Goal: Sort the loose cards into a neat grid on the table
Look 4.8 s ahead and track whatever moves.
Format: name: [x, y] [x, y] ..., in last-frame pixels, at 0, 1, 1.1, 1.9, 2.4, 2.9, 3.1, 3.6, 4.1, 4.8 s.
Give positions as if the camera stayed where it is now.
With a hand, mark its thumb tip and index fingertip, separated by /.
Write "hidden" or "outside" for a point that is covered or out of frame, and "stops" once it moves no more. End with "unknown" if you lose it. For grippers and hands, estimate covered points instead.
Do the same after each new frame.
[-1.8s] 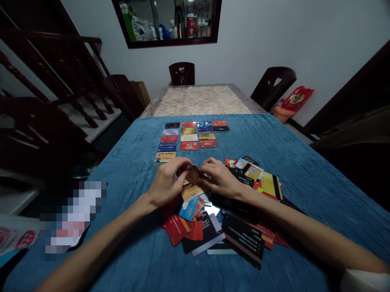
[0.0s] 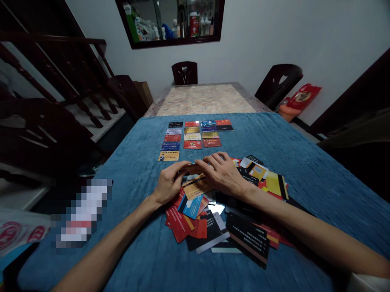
gold VIP card: [192, 170] [173, 156] [172, 154] [167, 156] stops
left hand: [184, 171]/[191, 165] [168, 162]/[170, 145] [166, 160]/[168, 145] [162, 161]/[165, 155] [162, 160]/[164, 159] [161, 160]/[164, 158] [161, 160]/[164, 158] [162, 161]/[165, 158] [167, 166]/[171, 163] [194, 204]/[189, 201]
right hand: [204, 170]/[195, 163] [184, 158]/[181, 150] [182, 157]/[178, 151] [176, 160]/[176, 158] [175, 159]/[176, 159] [174, 159]/[175, 159] [173, 159]/[175, 159] [182, 161]/[177, 160] [189, 172]/[185, 171] [201, 196]/[191, 189]

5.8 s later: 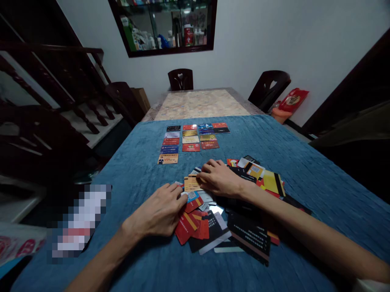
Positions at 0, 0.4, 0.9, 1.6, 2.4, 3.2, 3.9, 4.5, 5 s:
light blue card: [188, 197] [179, 190] [175, 182] [177, 176] [169, 170] [170, 172] [171, 170] [192, 158] [218, 144]
gold card with black stripes: [194, 184] [195, 185] [197, 195] stops
left hand: [180, 212]/[185, 205] [165, 200]/[178, 193] [165, 184]/[170, 187] [168, 180]/[173, 180] [167, 174]/[169, 170] [162, 176]/[167, 173] [167, 174]/[169, 167] [185, 168]/[190, 154] [212, 150]/[215, 139]
right hand: [200, 185]/[199, 180] [201, 186]/[200, 182] [205, 201]/[200, 200] [184, 182]/[182, 175] [171, 171]/[170, 168] [177, 178]/[171, 171] [181, 171]/[177, 162] [202, 162]/[195, 151] [227, 149]/[221, 139]

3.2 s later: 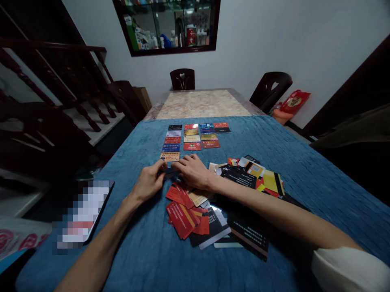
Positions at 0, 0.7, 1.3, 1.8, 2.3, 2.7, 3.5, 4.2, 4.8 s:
light blue card: [171, 170] [173, 167] [195, 155] [222, 141] [231, 135] [231, 132] stops
left hand: [164, 173]/[168, 171] [169, 171]/[171, 164] [187, 165]/[192, 152] [213, 148]/[216, 138] [222, 143]/[224, 138] [222, 138]/[224, 132] [220, 137]/[220, 135] [222, 137]/[223, 139] [221, 138]/[223, 139]
right hand: [179, 175]/[172, 168] [182, 169]/[178, 160] [204, 161]/[196, 150] [228, 149]/[222, 138] [235, 144]/[231, 136] [233, 141]/[231, 133] [230, 139]/[228, 135] [230, 139]/[228, 135] [238, 143]/[234, 140]

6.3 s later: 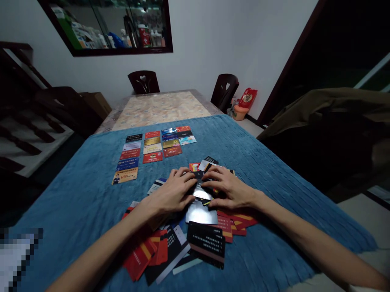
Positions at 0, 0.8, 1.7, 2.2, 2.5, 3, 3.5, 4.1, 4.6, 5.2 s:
black card with white text: [202, 187] [206, 183] [205, 185] [205, 179] [203, 180] [202, 179] [197, 177] [198, 177] [193, 171] [170, 158]
left hand: [194, 196]/[200, 186] [200, 196]/[204, 190] [202, 196]/[200, 195] [195, 185]/[196, 189] [187, 180]/[194, 180] [188, 181]/[198, 175] [186, 175]/[193, 173] [186, 176]/[195, 172] [180, 173]/[189, 165] [160, 168]/[165, 151]
right hand: [208, 207]/[200, 188] [219, 193]/[208, 185] [216, 193]/[208, 190] [216, 184]/[209, 183] [215, 179]/[207, 174] [213, 178]/[203, 172] [207, 178]/[199, 170] [209, 177]/[200, 168] [202, 172]/[193, 162] [179, 161]/[166, 150]

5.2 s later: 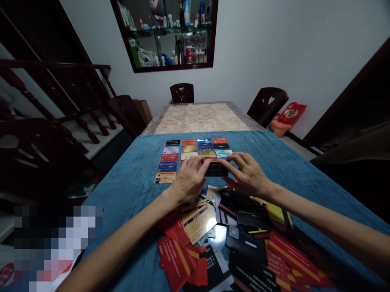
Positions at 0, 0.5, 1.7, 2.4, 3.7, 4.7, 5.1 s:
black card with white text: [216, 169] [189, 150] [171, 138] [172, 141] [174, 144] stops
left hand: [204, 176]/[212, 160] [185, 157]/[191, 147] [167, 146]/[169, 142] [168, 147]/[170, 144] [173, 149]/[177, 145] [188, 200]/[195, 195] [190, 210]/[196, 212]
right hand: [223, 173]/[214, 160] [201, 158]/[196, 146] [177, 145]/[176, 141] [178, 146]/[177, 142] [184, 149]/[182, 147] [204, 225]/[198, 209] [205, 236]/[198, 217]

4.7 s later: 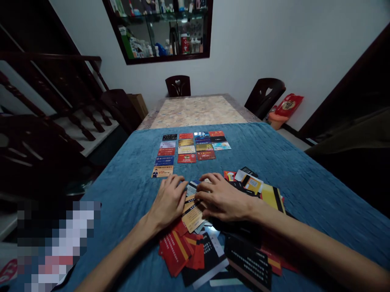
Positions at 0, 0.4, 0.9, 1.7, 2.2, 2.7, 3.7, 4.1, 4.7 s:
gold card with black stripes: [193, 214] [193, 214] [194, 207] [195, 206] [194, 200] [195, 196] [196, 201] [195, 198] [192, 193]
left hand: [185, 192]/[192, 187] [187, 201]/[193, 203] [194, 222]/[194, 209] [194, 218]/[191, 220] [183, 203]/[194, 200] [184, 201]/[193, 202] [189, 204]/[198, 200] [184, 200]/[190, 202] [179, 199]/[190, 188]
right hand: [201, 215]/[195, 201] [202, 225]/[195, 207] [204, 221]/[198, 204] [205, 218]/[205, 214] [207, 200]/[202, 201] [207, 195]/[207, 199] [199, 200]/[193, 198] [204, 199]/[199, 198] [202, 193]/[197, 190]

